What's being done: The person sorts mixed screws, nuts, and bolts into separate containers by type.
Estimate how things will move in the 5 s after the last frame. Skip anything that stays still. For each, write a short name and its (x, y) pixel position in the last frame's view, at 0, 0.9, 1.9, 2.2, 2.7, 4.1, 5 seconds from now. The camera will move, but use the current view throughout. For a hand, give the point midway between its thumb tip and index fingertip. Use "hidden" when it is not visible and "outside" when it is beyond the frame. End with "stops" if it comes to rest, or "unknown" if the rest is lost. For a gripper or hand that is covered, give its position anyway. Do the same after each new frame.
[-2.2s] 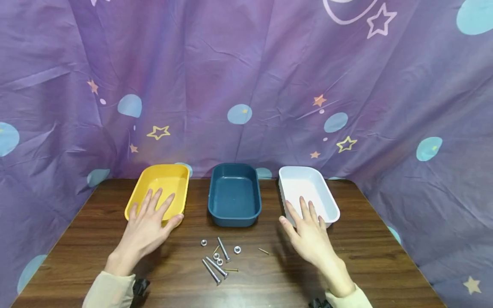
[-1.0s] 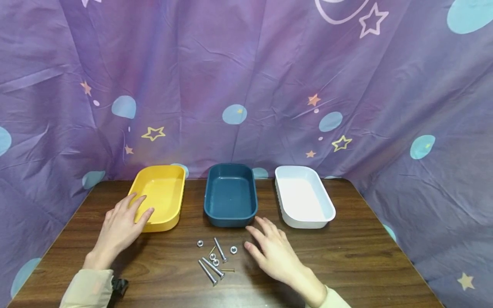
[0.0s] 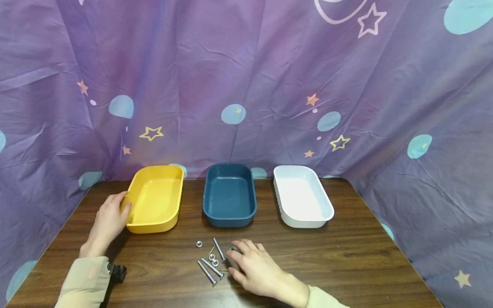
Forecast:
long silver bolt: (212, 268) (212, 265) (211, 263) (212, 261) (206, 243) (149, 202) (146, 202)
right hand: (235, 258) (230, 273) (232, 266) (232, 260) (225, 244) (172, 204) (164, 202)

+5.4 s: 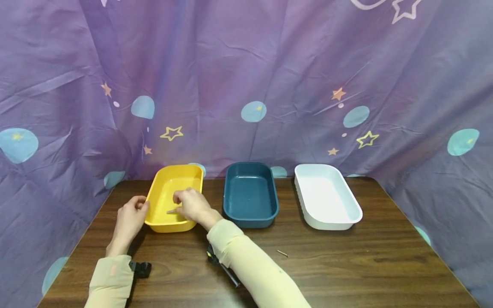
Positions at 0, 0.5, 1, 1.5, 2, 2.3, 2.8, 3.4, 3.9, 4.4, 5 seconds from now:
long silver bolt: (230, 276) (230, 276) (230, 276) (230, 276) (230, 276) (230, 276) (229, 274) (229, 273) (228, 276) (219, 270) (203, 236)
right hand: (186, 205) (180, 202) (183, 215) (206, 236) (229, 260) (237, 270) (242, 279) (246, 280) (248, 275) (235, 264) (221, 233)

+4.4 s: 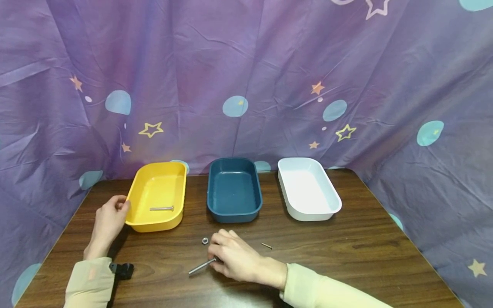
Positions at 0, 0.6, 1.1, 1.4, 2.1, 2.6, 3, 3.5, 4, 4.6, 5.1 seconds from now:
long silver bolt: (203, 266) (186, 233) (171, 214) (164, 204) (156, 194) (154, 196) (158, 204) stops
right hand: (220, 259) (205, 230) (190, 212) (183, 203) (173, 193) (170, 195) (162, 192) (168, 193) (176, 201) (180, 217) (188, 226)

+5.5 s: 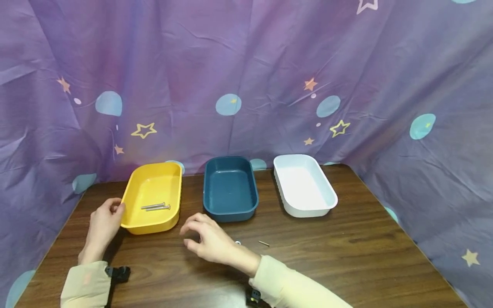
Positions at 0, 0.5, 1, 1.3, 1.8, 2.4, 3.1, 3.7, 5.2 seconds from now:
shorter silver bolt: hidden hidden (223, 245) (223, 245) (225, 241) (221, 242) (217, 240) (204, 232) (163, 192)
right hand: (193, 235) (216, 231) (232, 239) (235, 246) (239, 247) (240, 242) (232, 235) (221, 226) (179, 190)

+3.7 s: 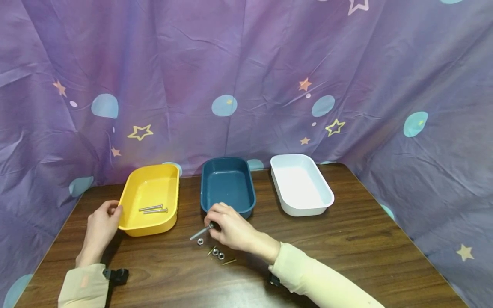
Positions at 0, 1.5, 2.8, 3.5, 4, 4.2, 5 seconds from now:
shorter silver bolt: (201, 232) (160, 193) (156, 199) stops
right hand: (218, 226) (176, 192) (164, 190) (161, 191) (175, 194) (183, 198) (226, 218)

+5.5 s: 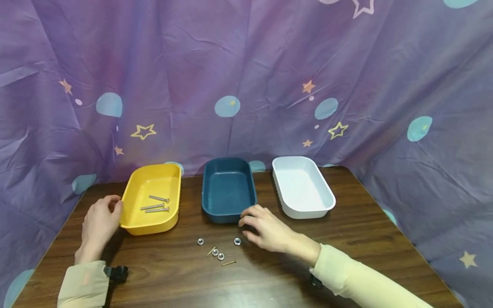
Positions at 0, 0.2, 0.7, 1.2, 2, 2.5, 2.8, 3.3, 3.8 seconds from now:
left hand: (131, 198) (134, 197) (162, 189) (193, 187) (213, 189) stops
right hand: (249, 228) (254, 230) (264, 241) (273, 244) stops

